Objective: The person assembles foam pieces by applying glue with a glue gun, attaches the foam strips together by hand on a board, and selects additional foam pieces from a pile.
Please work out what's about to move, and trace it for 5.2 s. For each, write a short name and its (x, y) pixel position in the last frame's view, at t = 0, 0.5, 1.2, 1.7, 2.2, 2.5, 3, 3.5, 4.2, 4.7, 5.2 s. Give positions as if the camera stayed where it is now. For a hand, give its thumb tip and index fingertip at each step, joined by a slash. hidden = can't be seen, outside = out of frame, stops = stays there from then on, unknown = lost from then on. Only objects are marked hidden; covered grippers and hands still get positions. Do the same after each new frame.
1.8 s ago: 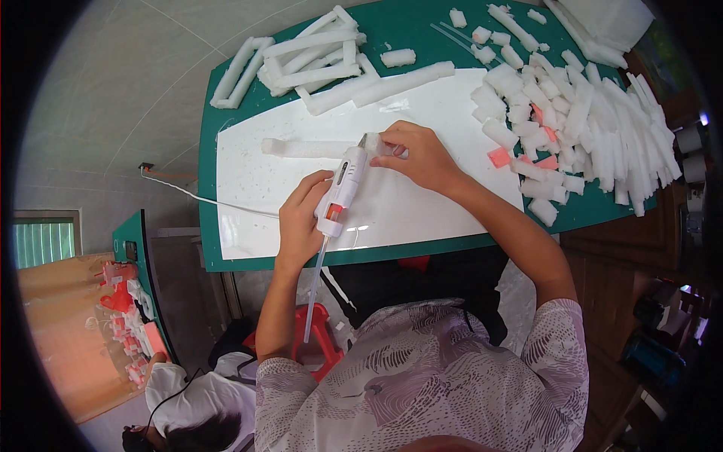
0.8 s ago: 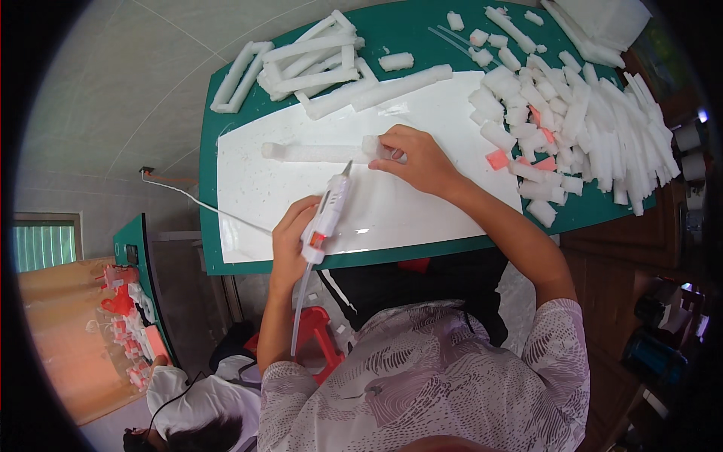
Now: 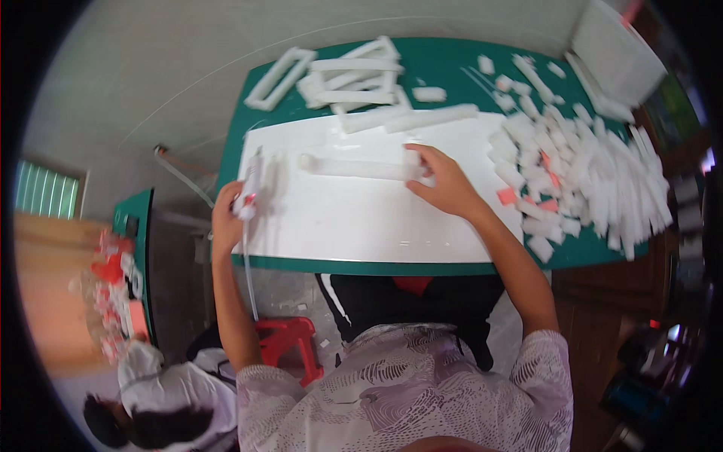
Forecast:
white foam strip with end blocks: (359, 168) (369, 166) (366, 164) (393, 150) (376, 157) stops
long white foam strip: (432, 116) (432, 116) (432, 116) (432, 116) (432, 116) (425, 119) (432, 130) (381, 97) (377, 124) (375, 131) (373, 137)
left hand: (250, 200)/(243, 185) (245, 198)/(234, 182) (234, 199)/(231, 180) (306, 94)/(312, 89) (295, 127)/(307, 122) (300, 131)/(311, 127) (299, 131)/(311, 127) (295, 131)/(306, 123) (295, 128)/(303, 117) (321, 157)/(323, 131) (327, 154)/(327, 129)
right hand: (410, 183)/(407, 146) (420, 177)/(416, 141) (421, 175)/(417, 142) (438, 161)/(445, 125) (459, 100)/(456, 80) (463, 109)/(454, 100) (467, 133)/(460, 119) (427, 127)/(419, 104) (417, 145)/(411, 121) (418, 143)/(412, 124) (413, 144)/(408, 128)

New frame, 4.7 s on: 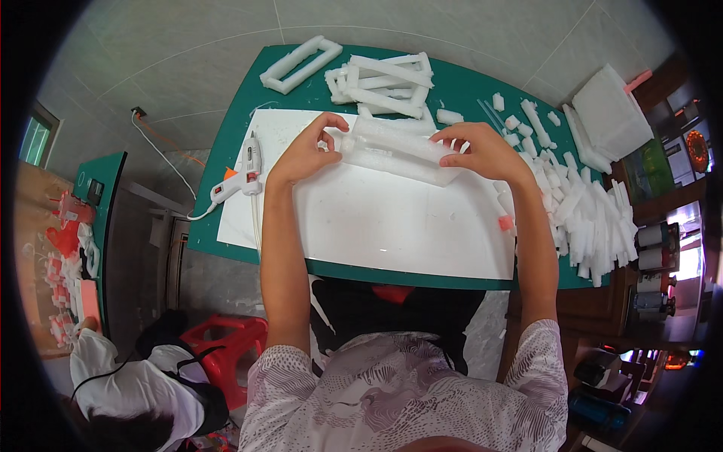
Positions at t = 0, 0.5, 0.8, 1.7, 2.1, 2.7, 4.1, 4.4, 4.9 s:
left hand: (336, 154)/(344, 127) (343, 152)/(347, 127) (343, 151)/(347, 128) (354, 126)/(345, 125) (346, 128)/(341, 127) (339, 128)/(336, 127) stops
right hand: (439, 161)/(434, 142) (434, 160)/(429, 144) (433, 160)/(427, 145) (445, 142)/(437, 132) (442, 147)/(431, 143) (436, 157)/(428, 151) stops

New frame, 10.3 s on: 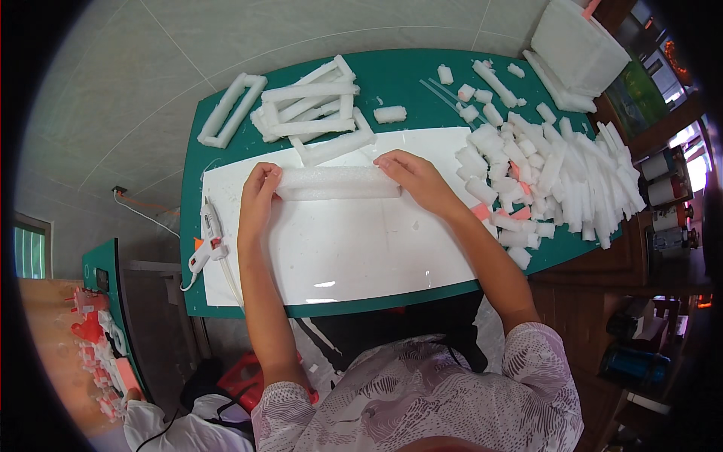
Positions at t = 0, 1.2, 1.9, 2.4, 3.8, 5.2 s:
white foam strip with end blocks: (338, 192) (338, 193) (335, 195) (324, 201) (336, 192) (336, 192)
long white foam strip: (334, 177) (335, 178) (331, 180) (319, 186) (330, 177) (330, 177)
left hand: (277, 166)/(279, 171) (276, 167)/(279, 171) (275, 169)/(277, 173) (263, 175)/(267, 181) (267, 165)/(272, 174) (267, 166)/(272, 174)
right hand: (384, 162)/(376, 165) (383, 162)/(375, 164) (381, 162)/(372, 166) (365, 167)/(361, 170) (369, 158)/(366, 167) (368, 160)/(365, 163)

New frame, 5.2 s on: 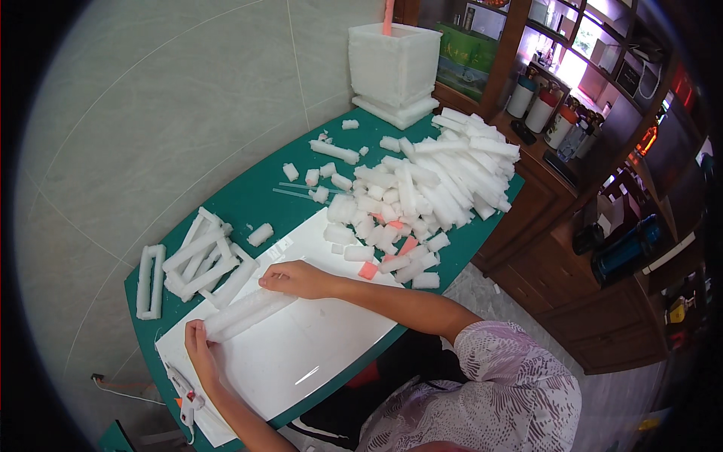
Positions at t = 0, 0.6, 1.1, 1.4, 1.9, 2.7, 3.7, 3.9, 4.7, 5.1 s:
right hand: (261, 283)/(263, 284) (260, 282)/(264, 285) (261, 283)/(264, 284) (261, 283)/(264, 284) (260, 282)/(265, 285) (261, 282)/(264, 285) (261, 282)/(265, 285) (261, 283)/(265, 285) (276, 273)/(273, 277) (275, 267)/(275, 275)

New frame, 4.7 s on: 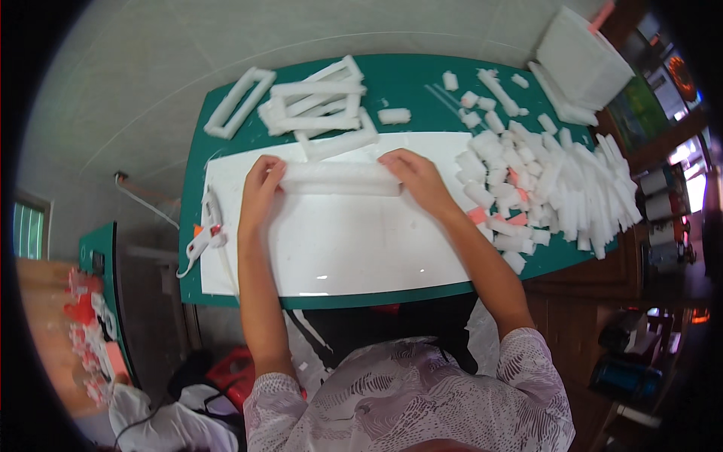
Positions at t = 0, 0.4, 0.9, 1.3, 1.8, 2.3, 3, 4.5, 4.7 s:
white foam strip with end blocks: (340, 188) (342, 188) (344, 189) (349, 185) (315, 117) (307, 114) stops
long white foam strip: (338, 173) (342, 173) (347, 174) (350, 169) (281, 88) (274, 90) stops
left hand: (282, 162)/(283, 164) (283, 161)/(283, 165) (276, 162)/(281, 158) (295, 193)/(289, 169) (274, 163)/(264, 146) (276, 162)/(265, 159) (294, 177)/(282, 188) (361, 258)/(359, 234) (358, 258)/(357, 235)
right hand: (388, 161)/(380, 163) (393, 155)/(384, 163) (416, 136)/(388, 156) (426, 128)/(397, 148) (431, 126)/(404, 142) (419, 132)/(399, 146) (376, 163)/(379, 155) (416, 205)/(415, 200) (412, 208)/(413, 204)

